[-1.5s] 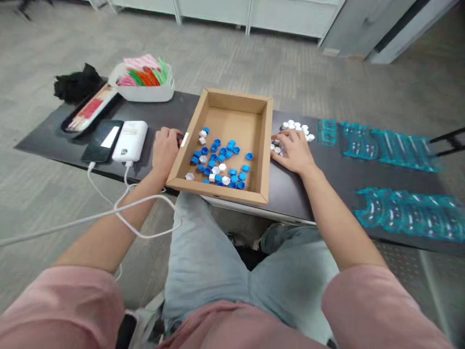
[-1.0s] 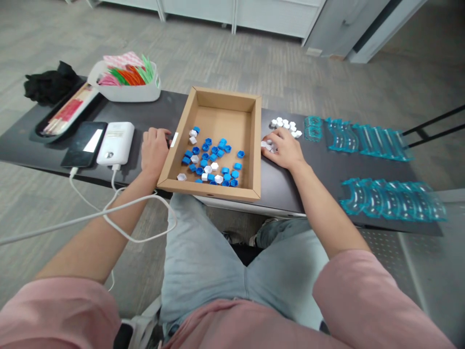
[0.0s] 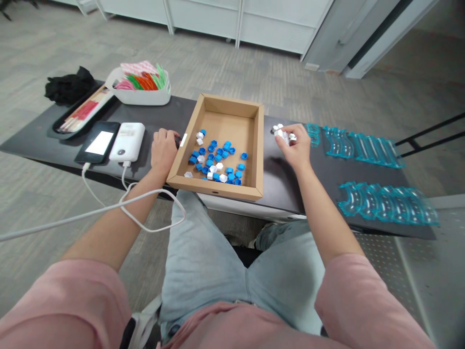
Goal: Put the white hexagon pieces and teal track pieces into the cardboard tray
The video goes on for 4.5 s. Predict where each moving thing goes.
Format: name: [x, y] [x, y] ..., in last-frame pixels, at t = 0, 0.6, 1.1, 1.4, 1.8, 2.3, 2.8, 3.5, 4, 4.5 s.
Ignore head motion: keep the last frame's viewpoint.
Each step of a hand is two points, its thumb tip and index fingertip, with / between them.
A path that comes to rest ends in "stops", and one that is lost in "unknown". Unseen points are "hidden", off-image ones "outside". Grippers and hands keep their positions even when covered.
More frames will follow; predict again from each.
handful of white hexagon pieces: [278, 129] [278, 129] [278, 129] [288, 128] [286, 131] [286, 126] hidden hidden hidden hidden
right hand: [274, 135]/[277, 133] [231, 133]/[230, 133] [286, 129]/[292, 122] [267, 133]/[274, 122] [266, 133]/[267, 131] [269, 126]/[270, 127] [222, 147]/[216, 144] [231, 145]/[232, 147] [236, 157]/[241, 155] [208, 157]/[195, 150]

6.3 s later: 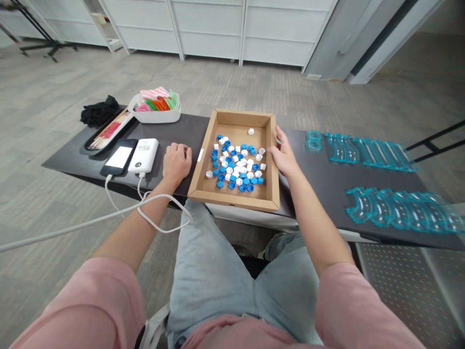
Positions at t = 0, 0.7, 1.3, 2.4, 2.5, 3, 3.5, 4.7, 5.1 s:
cardboard tray: hidden [243, 148] [238, 154] [229, 164] stops
short teal track pieces: [314, 142] [314, 142] [314, 142] [301, 140] [298, 141] [226, 172] hidden hidden hidden
Y-shaped teal track piece: [343, 149] [343, 149] [343, 149] [343, 149] [343, 149] [343, 149] [343, 149] [316, 143] [310, 146]
left hand: [187, 150]/[189, 152] [187, 151]/[188, 153] [187, 151]/[188, 153] [187, 153]/[186, 152] [187, 153]/[187, 152] [187, 153]/[189, 151] [187, 153]/[188, 151] [188, 154]/[184, 143] [188, 154]/[184, 143]

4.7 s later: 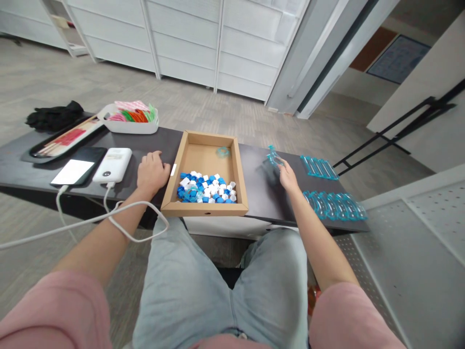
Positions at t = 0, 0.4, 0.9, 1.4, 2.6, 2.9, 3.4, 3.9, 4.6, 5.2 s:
Y-shaped teal track piece: [275, 158] [272, 160] hidden hidden [210, 151] stops
curved teal track pieces: [317, 205] [317, 205] [317, 205] [317, 205] [310, 203] [295, 198] [274, 184] [198, 181] hidden hidden
curved teal track pieces: [336, 207] [336, 207] [336, 207] [336, 207] [336, 207] [336, 207] [336, 207] [336, 207] [336, 207] [306, 195]

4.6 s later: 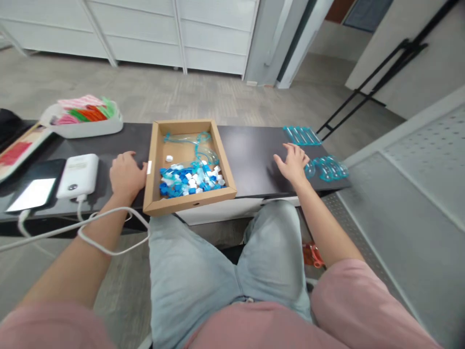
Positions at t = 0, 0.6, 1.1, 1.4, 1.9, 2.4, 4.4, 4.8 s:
curved teal track pieces: [318, 169] [292, 166] [246, 158] [241, 131] [167, 133] [173, 135] hidden hidden
curved teal track pieces: [335, 170] [335, 170] [335, 170] [335, 170] [335, 170] [335, 170] [306, 163] [268, 156]
left hand: [144, 164]/[133, 155] [151, 166]/[141, 148] [143, 163]/[135, 157] [143, 163]/[138, 156] [143, 163]/[140, 156] [144, 163]/[140, 156] [148, 168]/[142, 152] [144, 162]/[138, 159]
right hand: [274, 157]/[281, 146] [284, 170]/[283, 159] [247, 164]/[245, 152] [240, 141]/[240, 127] [175, 142]/[172, 134] [173, 126]/[172, 124] [306, 171]/[304, 169] [269, 161]/[268, 163]

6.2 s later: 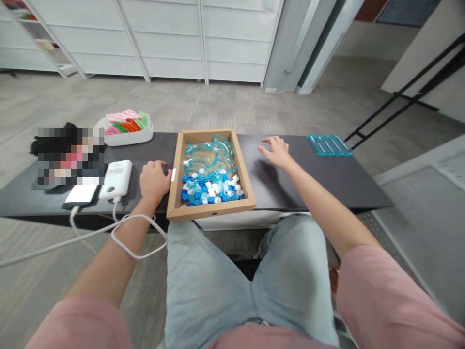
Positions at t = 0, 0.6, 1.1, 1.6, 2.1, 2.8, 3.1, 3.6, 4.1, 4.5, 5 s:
straight teal track piece: [316, 145] [315, 144] [279, 161] [235, 155] hidden hidden hidden hidden hidden hidden hidden
straight teal track piece: [325, 145] [325, 144] [287, 156] [278, 161] [271, 158] [250, 146] [203, 152] hidden hidden hidden hidden
straight teal track piece: [333, 145] [334, 145] [293, 153] [282, 156] [282, 156] [282, 156] [282, 156] [276, 154] [261, 139] [226, 153] [230, 155]
straight teal track piece: [343, 145] [344, 146] [300, 149] [285, 152] [285, 152] [285, 152] [285, 152] [285, 152] [285, 152] [285, 152] [280, 153]
right hand: [258, 147]/[260, 142] [306, 152]/[312, 148] [283, 167]/[282, 168] [247, 168]/[244, 166] [263, 163]/[261, 153] [255, 155]/[248, 151] [216, 159]/[210, 154] [279, 162]/[276, 157] [262, 146]/[258, 141] [228, 149]/[229, 146] [285, 159]/[282, 157]

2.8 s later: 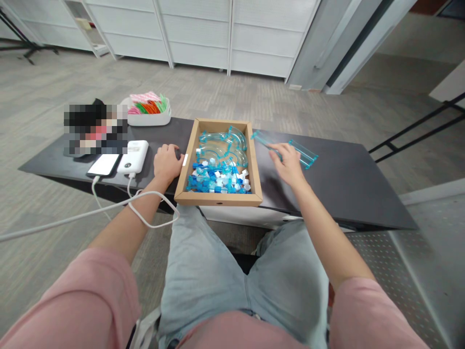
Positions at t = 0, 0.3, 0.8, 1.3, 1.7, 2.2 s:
straight teal track piece: [266, 142] [217, 142] hidden hidden hidden hidden
straight teal track piece: [301, 158] [301, 158] [292, 154] [279, 136] [240, 146] [243, 150]
right hand: [269, 152]/[263, 147] [230, 151]/[224, 145] [294, 163]/[291, 158] [278, 143]/[275, 138] [243, 142]/[244, 140] [301, 161]/[297, 158]

